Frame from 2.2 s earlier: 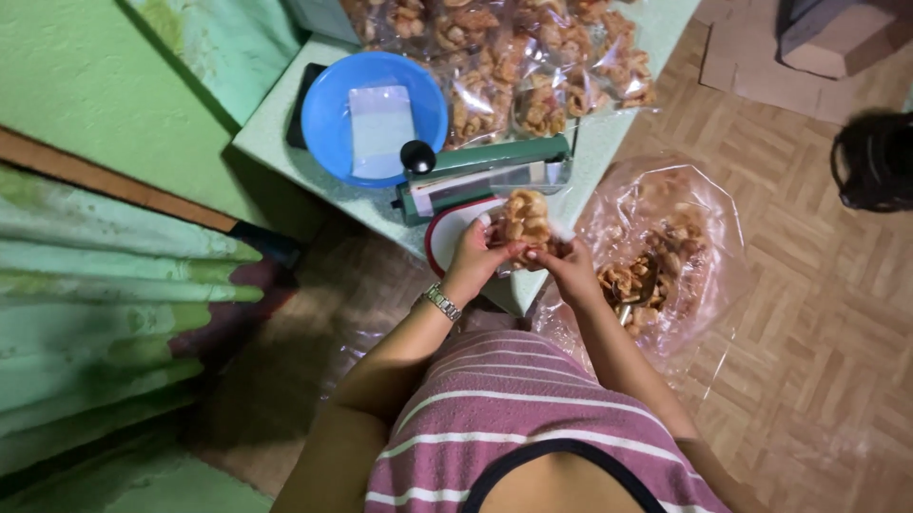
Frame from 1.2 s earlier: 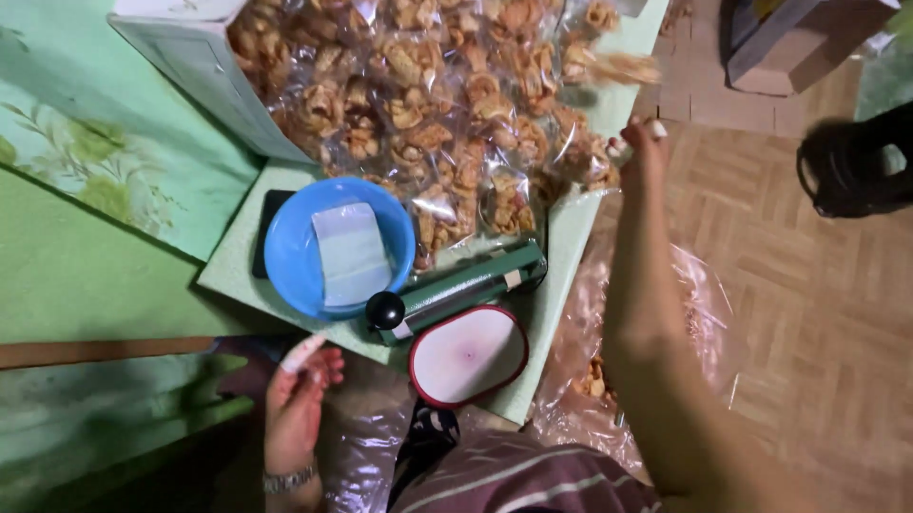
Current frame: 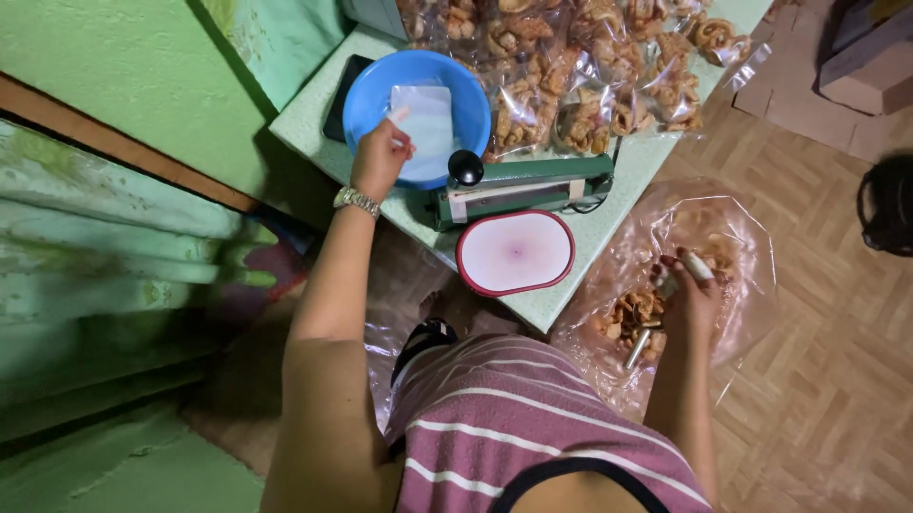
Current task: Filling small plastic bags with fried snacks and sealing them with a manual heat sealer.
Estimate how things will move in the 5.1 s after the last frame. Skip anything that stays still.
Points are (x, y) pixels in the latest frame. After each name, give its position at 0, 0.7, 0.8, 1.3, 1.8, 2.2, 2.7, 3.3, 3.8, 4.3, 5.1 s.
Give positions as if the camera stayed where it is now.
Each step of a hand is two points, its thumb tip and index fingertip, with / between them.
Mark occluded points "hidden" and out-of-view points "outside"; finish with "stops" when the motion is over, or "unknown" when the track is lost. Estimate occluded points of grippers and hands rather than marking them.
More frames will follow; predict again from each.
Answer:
small clear snack bag: hidden (454, 86) (484, 118) (593, 319) (582, 336) (607, 330) (663, 317) (690, 352) (682, 349) (664, 330) (632, 307)
metal scoop: (649, 321) (649, 321) (649, 321) (653, 310) (650, 301) (649, 313) (693, 350) (749, 382) (743, 370) (774, 343) (658, 312)
left hand: (412, 148)/(408, 144) (443, 48)/(430, 38) (488, 64)/(473, 62) (594, 321)/(594, 308) (595, 319)/(588, 319) (606, 323)/(612, 307) (657, 327)/(677, 309) (693, 350)/(701, 338) (681, 345)/(689, 334) (668, 333)/(662, 324) (613, 313)/(622, 286)
right hand: (677, 264)/(684, 253) (662, 343)/(658, 344) (651, 351)/(646, 352) (630, 345)/(639, 345) (622, 318)/(631, 322) (621, 334)/(630, 329) (679, 392)/(688, 379) (771, 429)/(784, 438) (762, 396)/(775, 403) (791, 385)/(800, 390) (647, 339)/(651, 338)

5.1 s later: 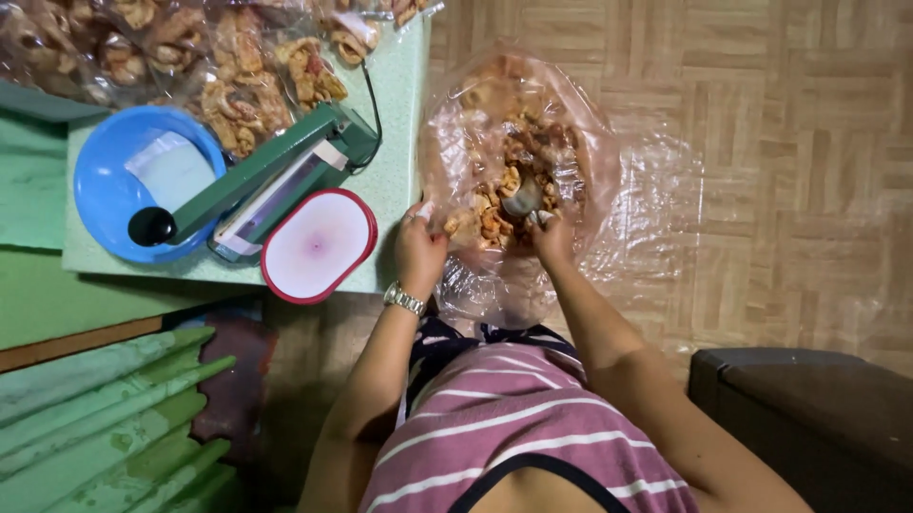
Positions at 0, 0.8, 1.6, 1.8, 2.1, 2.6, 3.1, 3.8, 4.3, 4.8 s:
small clear snack bag: (455, 224) (479, 227) (500, 217) (484, 227) (467, 235) (407, 248) (277, 232) (261, 255) (252, 268) (215, 287)
metal scoop: (524, 198) (555, 203) (583, 209) (556, 202) (531, 200) stops
left hand: (440, 242)/(433, 211) (474, 238)/(469, 224) (509, 238)/(498, 223) (462, 223)/(470, 199) (406, 225)/(419, 197) (348, 234)/(359, 212) (289, 267)/(226, 232) (242, 253)/(217, 233) (243, 254)/(227, 250) (175, 285)/(146, 281)
right hand: (527, 230)/(536, 224) (572, 252)/(578, 233) (628, 247)/(643, 244) (572, 238)/(581, 232) (525, 230)/(536, 222) (431, 287)/(416, 206) (310, 253)/(304, 204) (271, 231)/(260, 203) (260, 252)/(234, 216) (213, 261)/(192, 246)

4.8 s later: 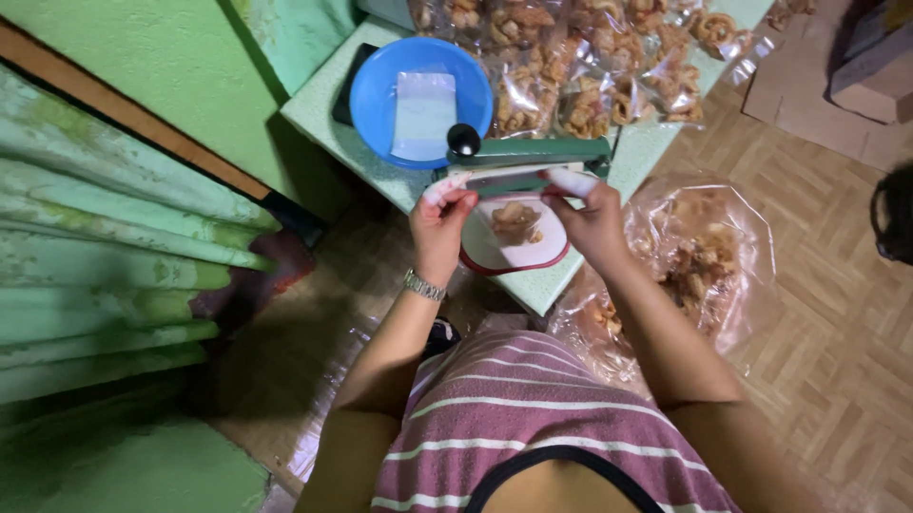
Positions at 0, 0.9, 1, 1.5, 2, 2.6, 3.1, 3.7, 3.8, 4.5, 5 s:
small clear snack bag: (514, 218) (514, 210) (521, 210) (517, 212) (510, 209) (509, 205) (509, 203) (511, 210) (511, 209) (491, 196) (354, 115)
left hand: (475, 195)/(464, 178) (465, 139)/(465, 134) (490, 141)/(493, 135) (481, 158)/(497, 134) (485, 113)/(469, 103) (481, 85)/(458, 105) (481, 80)/(459, 101) (483, 73)/(482, 73) (469, 59)/(474, 52) (507, 216)/(482, 195) (354, 111)/(336, 108)
right hand: (534, 199)/(538, 180) (524, 135)/(526, 134) (529, 139)/(534, 139) (523, 141)/(526, 143) (513, 132)/(526, 138) (511, 130)/(524, 136) (510, 127)/(524, 134) (519, 123)/(532, 133) (525, 115)/(535, 119) (499, 237)/(510, 199) (499, 241)/(501, 225)

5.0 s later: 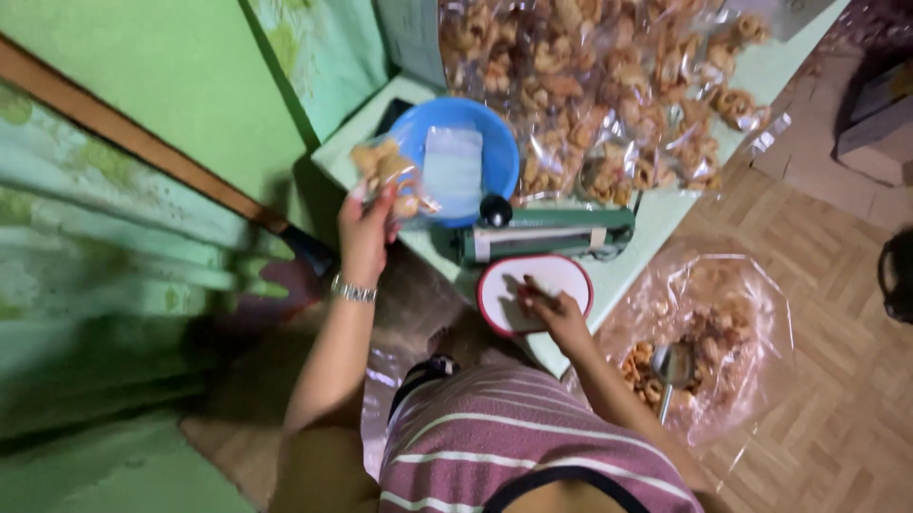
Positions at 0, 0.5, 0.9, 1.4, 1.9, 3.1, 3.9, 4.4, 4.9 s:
small clear snack bag: (388, 177) outside outside (471, 35) (471, 35) hidden hidden hidden hidden
small clear snack bag: hidden hidden hidden (442, 155) (445, 155) (589, 388) (607, 432) (604, 428) (625, 416)
metal scoop: (673, 365) (673, 365) (673, 365) (673, 365) (673, 365) (686, 369) (635, 379) (631, 372) (633, 368)
left hand: (392, 180)/(372, 172) outside outside (466, 213)/(446, 213) (450, 164)/(446, 151) (605, 394)/(601, 377) (612, 428)/(600, 421) (604, 431)/(595, 422) (631, 427)/(617, 422)
right hand: (521, 304)/(523, 287) (563, 292)/(571, 279) (571, 296)/(583, 282) (553, 285)/(563, 266) (555, 304)/(566, 284) (688, 408)/(688, 407) (641, 402)/(637, 411) (635, 388)/(625, 399) (617, 372)/(616, 374)

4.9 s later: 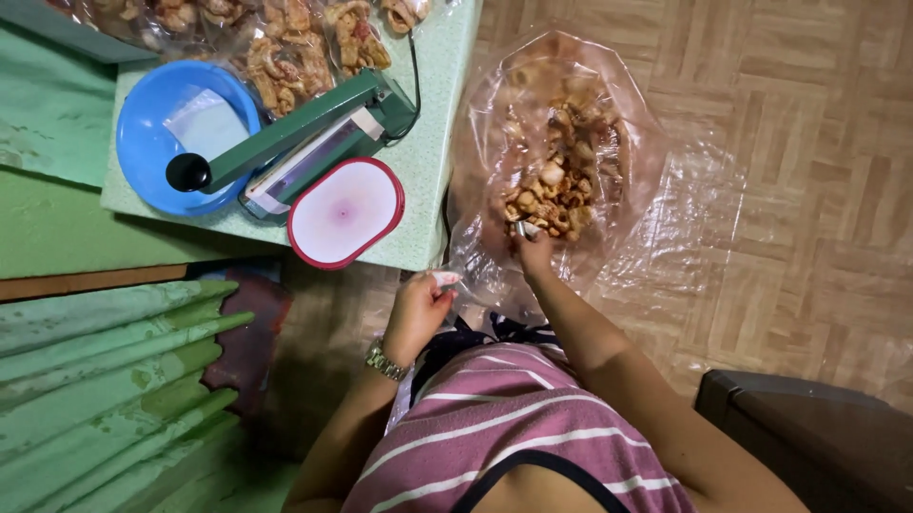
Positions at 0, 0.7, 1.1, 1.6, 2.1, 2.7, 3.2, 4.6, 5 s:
small clear snack bag: (459, 289) (483, 206) (526, 213) (542, 188) (546, 183) (556, 194) (550, 193) (425, 185) (353, 202)
metal scoop: (528, 218) (560, 210) (591, 197) (598, 199) (606, 189) (599, 191) (576, 187) (559, 166) (544, 168)
left hand: (461, 299)/(445, 302) (485, 209)/(475, 210) (526, 233)/(535, 211) (532, 190)/(540, 179) (537, 180)/(541, 177) (551, 200)/(558, 191) (549, 186)/(548, 170) (395, 184)/(413, 144) (290, 193)/(298, 154)
right hand: (514, 230)/(517, 232) (554, 238)/(559, 230) (598, 239)/(602, 239) (619, 240)/(624, 236) (636, 227)/(648, 226) (625, 224)/(652, 228) (598, 205)/(609, 194) (565, 207)/(583, 173) (365, 241)/(357, 188)

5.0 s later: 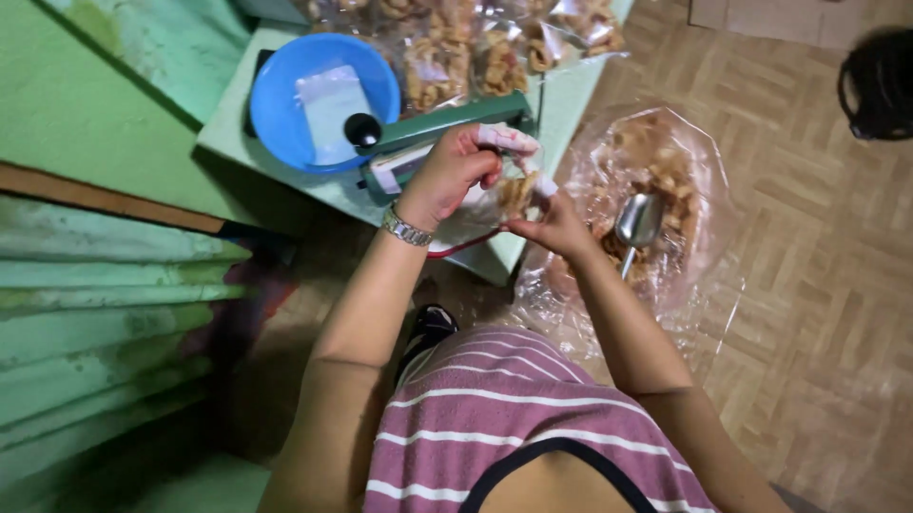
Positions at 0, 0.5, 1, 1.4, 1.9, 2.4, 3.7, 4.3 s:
small clear snack bag: (516, 192) (466, 179) (455, 177) (463, 186) (465, 175) (452, 167) (457, 195) (446, 185)
left hand: (504, 165)/(528, 134) (469, 214)/(442, 149) (458, 164)/(444, 140) (464, 156)/(458, 143) (457, 155)/(450, 147) (434, 156)/(422, 151) (394, 145)/(410, 125) (388, 96)/(374, 92)
right hand: (503, 231)/(515, 182) (468, 206)/(477, 155) (467, 169)/(473, 143) (473, 164)/(485, 130) (471, 162)/(482, 132) (476, 156)/(482, 128) (448, 126)/(451, 127) (431, 109)/(443, 110)

